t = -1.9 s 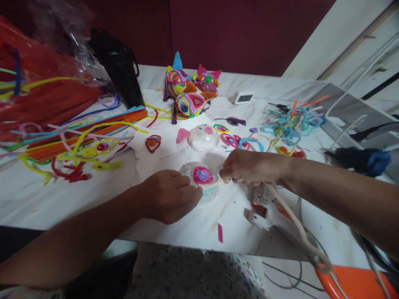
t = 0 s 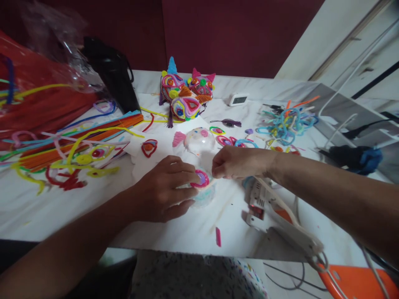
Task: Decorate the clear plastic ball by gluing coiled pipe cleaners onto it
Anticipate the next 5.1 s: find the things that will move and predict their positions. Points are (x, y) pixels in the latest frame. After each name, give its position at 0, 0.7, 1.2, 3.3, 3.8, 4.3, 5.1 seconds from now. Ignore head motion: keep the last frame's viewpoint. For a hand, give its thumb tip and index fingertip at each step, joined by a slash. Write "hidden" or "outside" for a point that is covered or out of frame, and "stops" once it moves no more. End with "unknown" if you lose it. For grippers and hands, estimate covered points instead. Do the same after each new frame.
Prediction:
left hand: (195, 194)/(199, 195) (195, 193)/(199, 196) (190, 192)/(198, 195) (192, 193)/(198, 196) (193, 193)/(198, 198) (186, 193)/(198, 198) (191, 194)/(196, 196)
right hand: (216, 176)/(220, 178) (211, 174)/(206, 175) (213, 169)/(202, 174) unknown

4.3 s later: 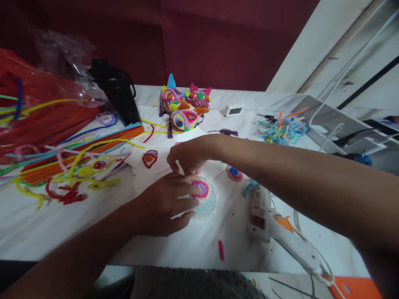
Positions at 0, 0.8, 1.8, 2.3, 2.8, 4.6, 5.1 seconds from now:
long cream pipe cleaner: hidden hidden hidden (160, 156) (163, 156) (154, 161) (156, 159)
left hand: (188, 204)/(200, 209) (193, 205)/(198, 207) (194, 205)/(198, 207) (198, 208)/(201, 208) stops
right hand: (188, 168)/(176, 173) (185, 170)/(183, 178) unknown

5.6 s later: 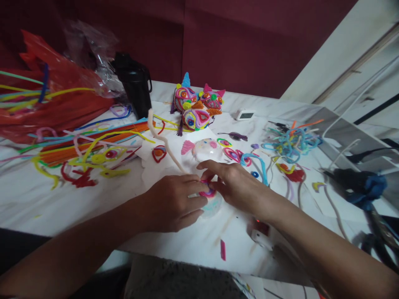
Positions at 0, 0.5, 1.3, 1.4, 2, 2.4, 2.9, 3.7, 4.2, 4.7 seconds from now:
long cream pipe cleaner: (170, 151) (179, 149) (191, 148) (191, 148) (236, 226) (231, 237) (236, 234) (233, 235) (233, 232) (234, 220)
left hand: (203, 202)/(203, 205) (203, 195)/(205, 194) (190, 173)/(192, 179) (190, 174)/(191, 180) unknown
right hand: (213, 183)/(194, 177) (213, 182)/(193, 172) (213, 183)/(193, 173) (214, 183)/(193, 172) (215, 182)/(192, 169) (214, 182)/(192, 170) (212, 181)/(192, 168) (213, 181)/(193, 169) stops

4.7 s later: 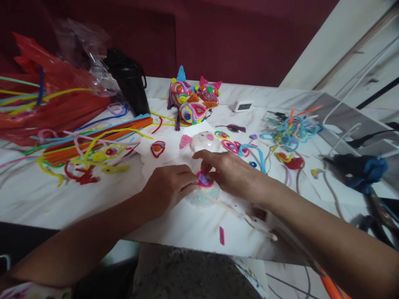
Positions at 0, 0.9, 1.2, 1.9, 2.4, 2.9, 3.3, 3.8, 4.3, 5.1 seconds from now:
long cream pipe cleaner: (231, 208) (216, 194) (213, 190) (212, 188) (212, 189) (212, 189) (212, 188) (213, 184) (213, 185) (206, 199)
left hand: (198, 178)/(198, 183) (195, 181)/(199, 184) (196, 181)/(200, 184) (193, 180)/(201, 181) (192, 171)/(201, 172) (193, 172)/(201, 173) (207, 185)/(211, 185) (208, 182)/(211, 185) (198, 203)/(200, 174) (184, 204)/(201, 172)
right hand: (208, 173)/(190, 165) (226, 193)/(215, 199) (218, 189)/(217, 196) (214, 190)/(219, 191) (213, 191)/(220, 192) (213, 191)/(219, 192) (214, 188)/(219, 189) (216, 183)/(216, 181) (215, 184)/(214, 172) (211, 197)/(207, 181)

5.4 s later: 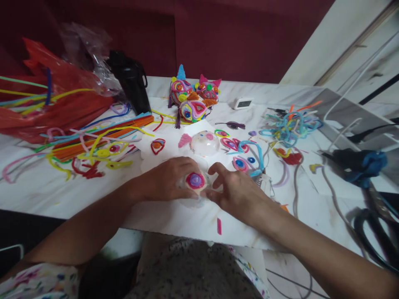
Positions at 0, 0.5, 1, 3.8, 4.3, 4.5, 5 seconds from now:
white hot glue gun: (267, 187) (267, 187) (267, 187) (256, 235) (259, 230) (257, 229) (253, 231)
left hand: (197, 194)/(200, 178) (194, 185)/(199, 182) (192, 183)/(201, 181) (198, 184)/(200, 182) stops
right hand: (205, 192)/(204, 176) (209, 189)/(205, 176) (238, 186)/(236, 184) (246, 251)/(230, 223) (248, 244)/(235, 218) (251, 244)/(235, 220) (237, 252)/(230, 222)

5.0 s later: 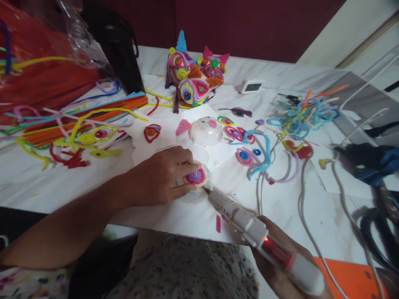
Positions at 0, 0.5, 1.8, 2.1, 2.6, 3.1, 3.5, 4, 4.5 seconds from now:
long cream pipe cleaner: (204, 194) (204, 194) (204, 194) (204, 194) (204, 194) (204, 194) (208, 189) (207, 183) (205, 181)
white hot glue gun: (256, 233) (256, 223) hidden (252, 237) (266, 188) (271, 192) stops
left hand: (194, 177)/(201, 172) (192, 175)/(201, 171) (195, 177)/(201, 173) (194, 176)/(200, 174) (192, 175)/(200, 173) (193, 178)/(199, 174) (192, 180)/(195, 180) stops
right hand: (236, 253)/(229, 220) (254, 255)/(255, 217) unknown

